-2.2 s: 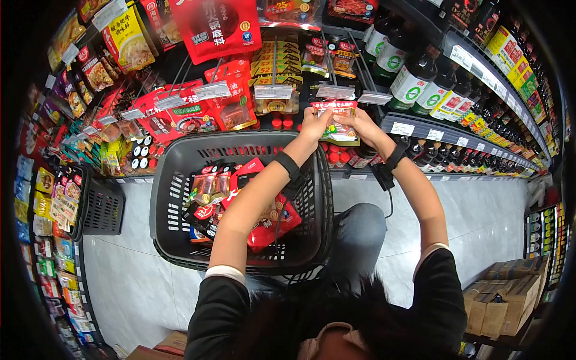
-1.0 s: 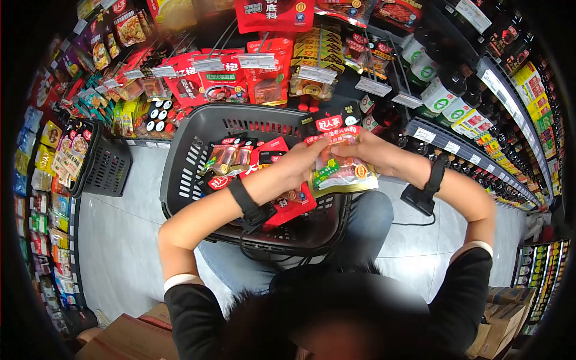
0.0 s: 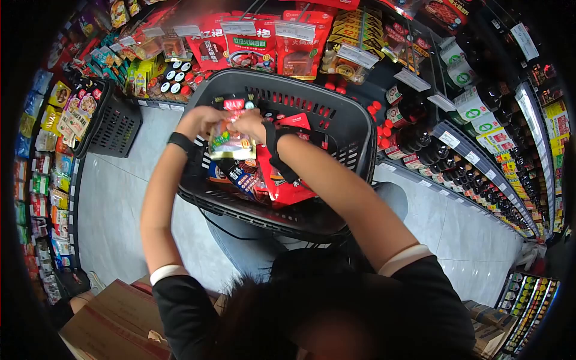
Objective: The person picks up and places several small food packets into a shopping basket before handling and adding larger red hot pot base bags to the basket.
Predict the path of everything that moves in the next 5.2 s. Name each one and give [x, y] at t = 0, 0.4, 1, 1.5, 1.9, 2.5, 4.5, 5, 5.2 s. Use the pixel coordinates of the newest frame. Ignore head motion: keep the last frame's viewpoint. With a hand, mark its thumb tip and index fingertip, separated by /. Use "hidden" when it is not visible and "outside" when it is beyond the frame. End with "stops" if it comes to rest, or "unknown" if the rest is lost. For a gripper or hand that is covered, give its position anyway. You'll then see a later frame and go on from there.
red and green seasoning packets: [233, 132] [256, 135] [256, 137] [258, 138] [261, 131] stops
left hand: [235, 112]/[230, 124] [255, 125]/[243, 135] [254, 126]/[240, 139] [256, 128]/[235, 112] [295, 99]/[294, 82] unknown
right hand: [228, 128]/[242, 120] [253, 133]/[257, 132] [253, 131]/[254, 134] [261, 129]/[274, 114] [309, 89]/[308, 79] unknown

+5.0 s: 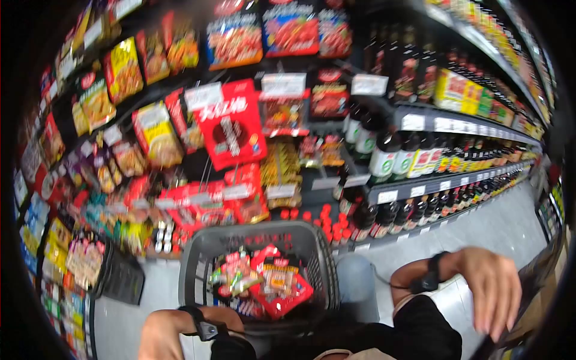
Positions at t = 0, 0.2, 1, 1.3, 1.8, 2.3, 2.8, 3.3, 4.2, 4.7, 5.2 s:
yellow hot pot base packets: [282, 195] [282, 195] [282, 195] [281, 194] [284, 202] [285, 201] [283, 203] [281, 205] [278, 228] [260, 264] [262, 270]
left hand: [180, 336]/[185, 347] [174, 308]/[178, 320] [275, 208]/[262, 196] [279, 200]/[263, 191] [278, 195]/[277, 198] [276, 193]/[277, 195] [275, 195]/[276, 196] [274, 195]/[274, 200] [269, 217]/[273, 223] [252, 256]/[255, 262] [256, 258]/[252, 269]
right hand: [510, 302]/[512, 311] [455, 244]/[447, 237] [303, 219]/[307, 203] [286, 200]/[294, 188] [288, 191]/[286, 191] [286, 187]/[286, 190] [285, 191]/[286, 192] [283, 193]/[284, 197] [280, 214]/[278, 216] [259, 257]/[261, 254] [256, 262]/[269, 258]

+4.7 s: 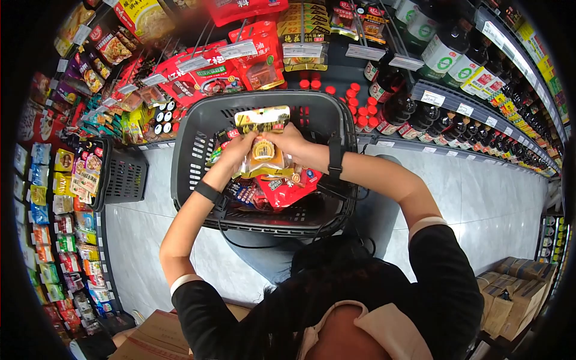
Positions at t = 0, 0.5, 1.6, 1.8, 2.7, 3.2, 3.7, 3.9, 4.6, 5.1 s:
yellow hot pot base packets: [264, 144] [267, 151] [282, 154] stops
yellow hot pot base packets: [304, 57] [304, 57] [304, 57] [304, 55] [305, 64] [305, 65] [304, 67] [303, 69] [294, 92] [264, 137]
left hand: [255, 133]/[260, 140] [262, 135]/[257, 148] [289, 60]/[279, 49] [290, 57]/[279, 46] [294, 45]/[290, 52] [291, 54]/[285, 57] [292, 57]/[283, 63] [291, 58]/[283, 66] [284, 73]/[277, 89] [255, 123]/[253, 134]
right hand: [265, 134]/[268, 131] [261, 140]/[277, 135] [326, 53]/[340, 50] [322, 47]/[333, 43] [310, 48]/[312, 54] [310, 54]/[319, 61] [311, 58]/[315, 64] [310, 58]/[314, 65] [301, 75]/[303, 81] [268, 118]/[272, 124]

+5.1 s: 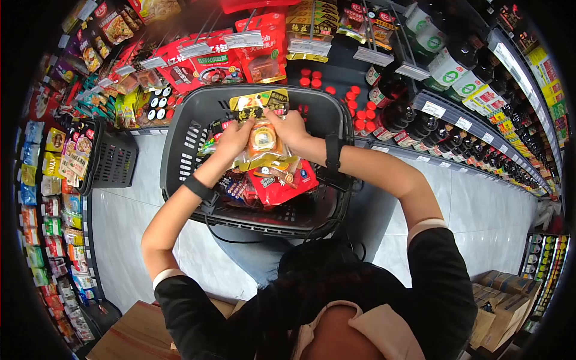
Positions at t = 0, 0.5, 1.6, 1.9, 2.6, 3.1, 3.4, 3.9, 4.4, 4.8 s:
yellow hot pot base packets: [262, 132] [232, 146] [239, 151] [248, 165] stops
yellow hot pot base packets: [309, 48] [309, 48] [309, 48] [309, 48] [306, 42] [309, 46] [310, 48] [308, 52] [307, 58] [307, 63]
left hand: [254, 117]/[250, 128] [227, 135]/[222, 140] [240, 125]/[224, 117] [282, 107]/[275, 97] [301, 51]/[281, 36] [305, 40]/[299, 43] [295, 43]/[297, 43] [299, 46]/[300, 45] [298, 48]/[298, 51] [301, 55]/[299, 57]
right hand: [267, 113]/[270, 119] [231, 130]/[245, 134] [250, 118]/[266, 108] [280, 92]/[279, 92] [319, 49]/[336, 42] [315, 37]/[328, 40] [314, 39]/[312, 39] [312, 47]/[309, 45] [311, 51]/[311, 47] [311, 58]/[310, 54]

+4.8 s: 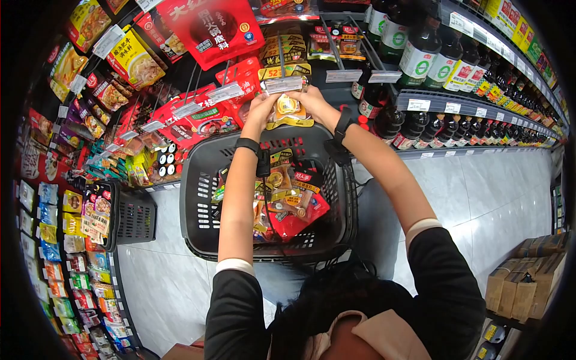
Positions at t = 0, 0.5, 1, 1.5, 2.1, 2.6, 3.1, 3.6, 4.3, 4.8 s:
yellow hot pot base packets: [287, 99] [285, 110] [275, 137] [239, 183] [241, 195] [243, 193] [247, 199] stops
left hand: [279, 93]/[279, 95] [280, 99]/[282, 99] [269, 126]/[274, 126] [233, 168]/[242, 171] [240, 176]/[233, 185] [240, 178]/[227, 188] [254, 147]/[248, 152] [277, 82]/[271, 78] [289, 75]/[280, 75] [288, 76]/[287, 79]
right hand: [288, 93]/[287, 90] [288, 100]/[286, 97] [276, 128]/[273, 125] [239, 177]/[237, 174] [242, 194]/[249, 191] [249, 194]/[259, 191] [249, 171]/[257, 167] [299, 96]/[301, 99] [293, 74]/[301, 71] [291, 72]/[292, 74]

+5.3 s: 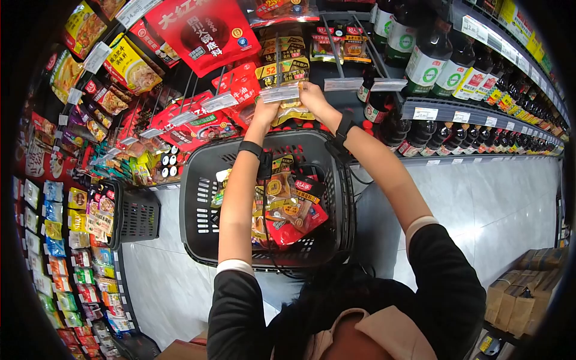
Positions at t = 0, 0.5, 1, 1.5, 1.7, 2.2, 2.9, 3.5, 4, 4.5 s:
yellow hot pot base packets: [286, 94] [287, 108] [283, 120] [259, 152] [261, 174] [269, 186] [270, 183] [271, 183] [277, 182] [277, 182]
left hand: [283, 95]/[283, 91] [284, 106]/[286, 106] [278, 118]/[282, 116] [246, 147]/[256, 151] [250, 169]/[256, 173] [266, 182]/[261, 188] [264, 177]/[261, 187] [266, 177]/[257, 189] [266, 163]/[261, 158] [280, 110]/[274, 106]
right hand: [292, 86]/[292, 87] [292, 100]/[290, 101] [286, 113]/[283, 114] [262, 145]/[256, 150] [263, 163]/[262, 169] [263, 179]/[278, 180] [268, 176]/[287, 184] [267, 176]/[284, 178] [270, 138]/[280, 136] [304, 90]/[316, 80]

